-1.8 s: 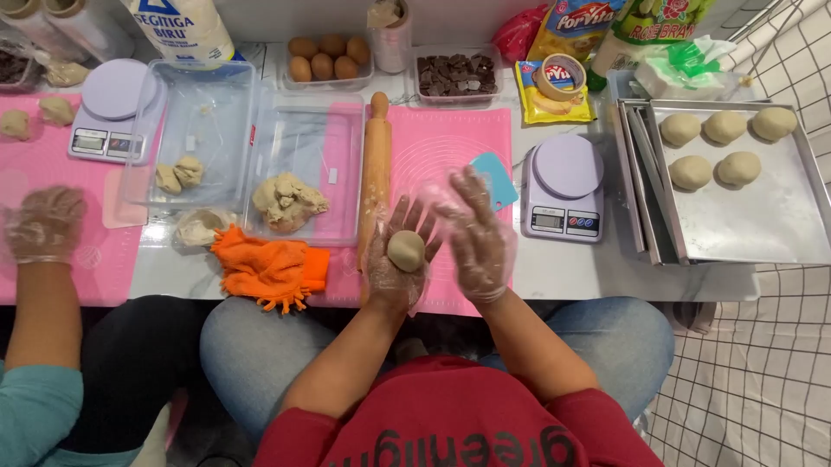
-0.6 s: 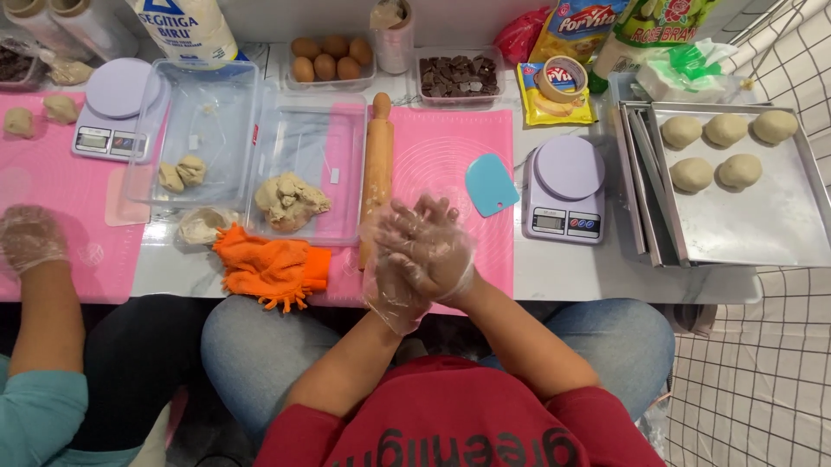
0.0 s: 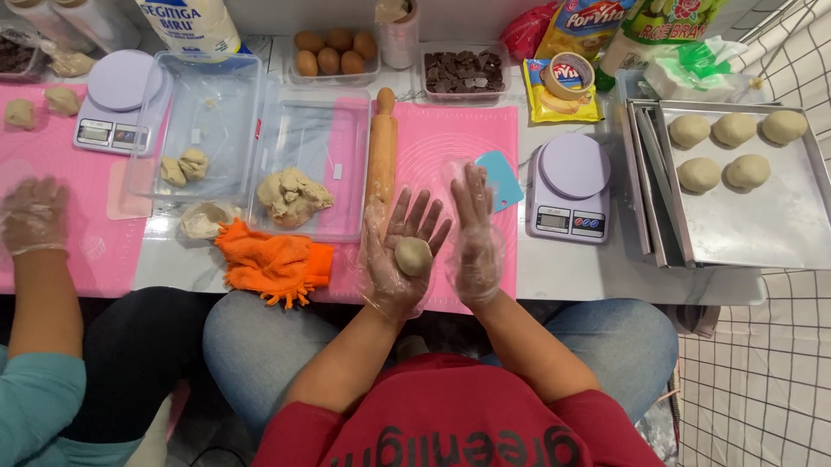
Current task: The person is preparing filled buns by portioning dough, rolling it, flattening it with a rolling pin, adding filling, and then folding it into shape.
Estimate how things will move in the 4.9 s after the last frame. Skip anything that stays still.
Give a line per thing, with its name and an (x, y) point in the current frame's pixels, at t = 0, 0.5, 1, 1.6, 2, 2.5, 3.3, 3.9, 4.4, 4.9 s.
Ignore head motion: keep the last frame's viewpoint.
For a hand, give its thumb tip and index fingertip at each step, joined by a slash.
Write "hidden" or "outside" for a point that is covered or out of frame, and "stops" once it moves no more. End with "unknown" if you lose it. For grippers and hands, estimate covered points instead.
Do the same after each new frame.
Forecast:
smooth round dough ball: (413, 256) (420, 255) (448, 244) (420, 253) (424, 263) (417, 258) (421, 259) (426, 259) (438, 270) hidden
left hand: (365, 223)/(407, 193) (365, 223)/(414, 189) (349, 265)/(383, 193) (386, 217)/(424, 196) (411, 251)/(389, 226) (377, 216)/(423, 193) (388, 227)/(425, 210) (376, 221)/(417, 213) (402, 224)/(436, 214) (417, 259)/(401, 239)
right hand: (457, 240)/(441, 181) (454, 210)/(439, 173) (465, 220)/(443, 198) (438, 241)/(397, 204) (462, 231)/(410, 199) (504, 234)/(473, 196) (444, 248)/(411, 218) (442, 258)/(427, 231) (459, 267)/(423, 234) (407, 266)/(398, 223)

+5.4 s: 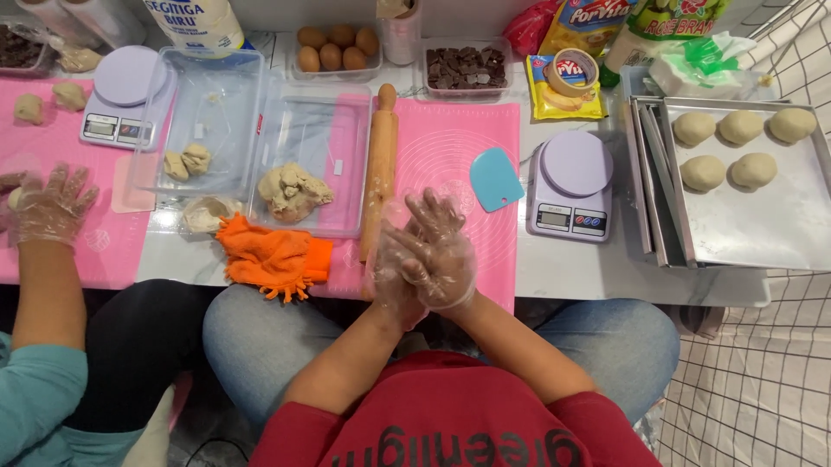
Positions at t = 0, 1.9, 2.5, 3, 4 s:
left hand: (394, 247)/(400, 216) (378, 204)/(424, 186) (388, 221)/(427, 191) (376, 212)/(426, 184) (380, 236)/(412, 183)
right hand: (415, 255)/(398, 224) (430, 249)/(429, 228) (422, 265)/(406, 250) (441, 230)/(459, 229) (424, 259)/(415, 243)

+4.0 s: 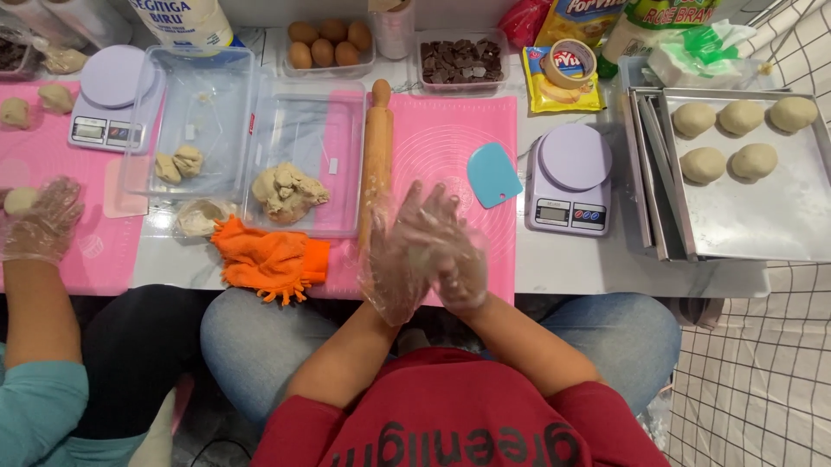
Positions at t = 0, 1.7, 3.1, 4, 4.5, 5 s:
smooth round dough ball: (423, 257) (419, 251) hidden hidden (412, 240) hidden
left hand: (376, 234)/(408, 180) (393, 216)/(439, 194) (394, 227)/(417, 196) (381, 227)/(410, 207) (383, 205)/(422, 176) (409, 204)/(436, 191)
right hand: (421, 256)/(411, 240) (425, 244)/(413, 213) (401, 272)/(395, 260) (403, 254)/(392, 232) (425, 236)/(398, 209) (454, 239)/(460, 204)

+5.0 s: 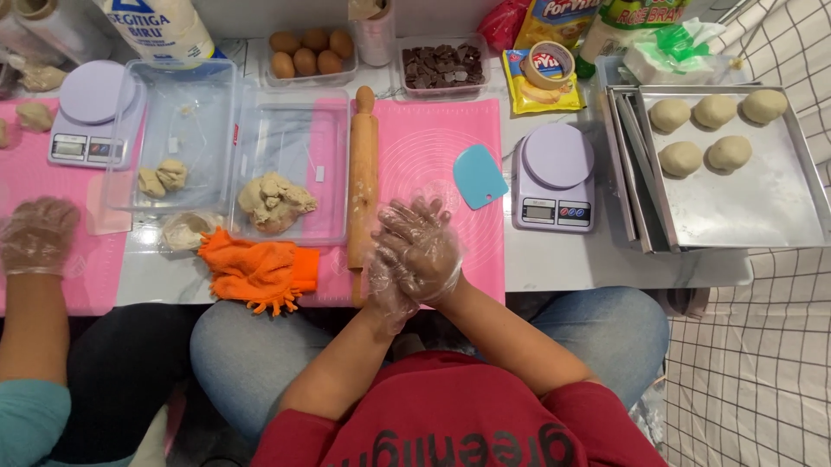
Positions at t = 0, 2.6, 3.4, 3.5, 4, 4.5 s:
smooth round dough ball: hidden hidden hidden (399, 257) (482, 249) hidden
left hand: (391, 211)/(418, 197) (324, 218)/(358, 184) (408, 225)/(388, 201) (371, 228)/(401, 192) (480, 349)/(493, 272) (402, 291)/(399, 236)
right hand: (439, 243)/(442, 208) (415, 275)/(424, 266) (380, 271)/(365, 230) (402, 251)/(401, 202) (506, 225)/(489, 218) (771, 142)/(779, 130)

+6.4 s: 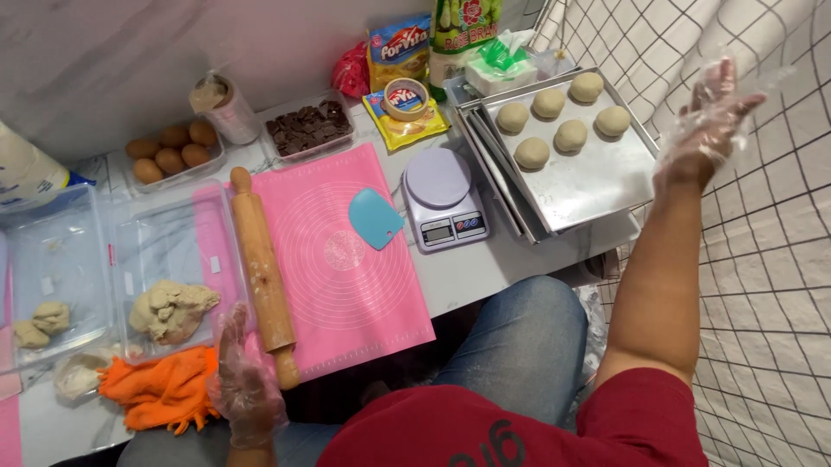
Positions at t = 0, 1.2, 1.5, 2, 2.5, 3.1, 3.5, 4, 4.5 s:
small rough dough piece: hidden hidden hidden hidden hidden (329, 260) (380, 284) (394, 266) (412, 243)
large rough dough lump: (171, 310) (186, 304) (192, 300) (202, 295) (186, 297) (196, 303) (180, 305) stops
left hand: (247, 365)/(227, 319) (209, 329)/(162, 288) (209, 337)/(175, 286) (210, 332)/(181, 289) (201, 329)/(184, 281) (226, 313)/(164, 277) (249, 337)/(236, 295) (374, 342)/(340, 300) (388, 342)/(342, 298)
right hand: (692, 124)/(713, 74) (217, 315)/(168, 294) (210, 323)/(206, 306) (225, 317)/(229, 308) (224, 318)/(204, 301) (322, 247)/(329, 243) (404, 281)/(402, 267) (352, 307)/(345, 283) (430, 209)/(407, 221)

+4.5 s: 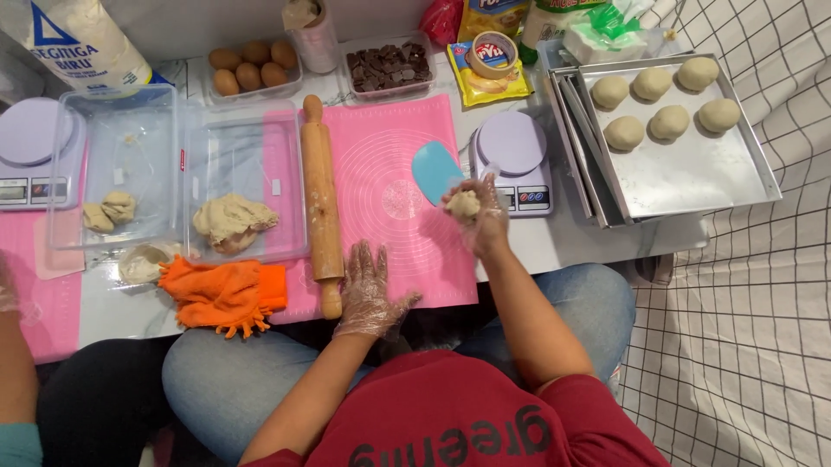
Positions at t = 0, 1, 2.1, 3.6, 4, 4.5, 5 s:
small rough dough piece: (464, 204) (510, 142) hidden hidden hidden (515, 164) (515, 141)
left hand: (419, 298)/(381, 247) (422, 295)/(381, 242) (417, 297)/(384, 245) (410, 313)/(428, 260) stops
right hand: (487, 172)/(460, 181) (588, 121)/(584, 104) (524, 232)/(520, 202) (528, 223)/(519, 196) (526, 223)/(520, 202) (509, 170)/(509, 152) (528, 125)/(542, 94)

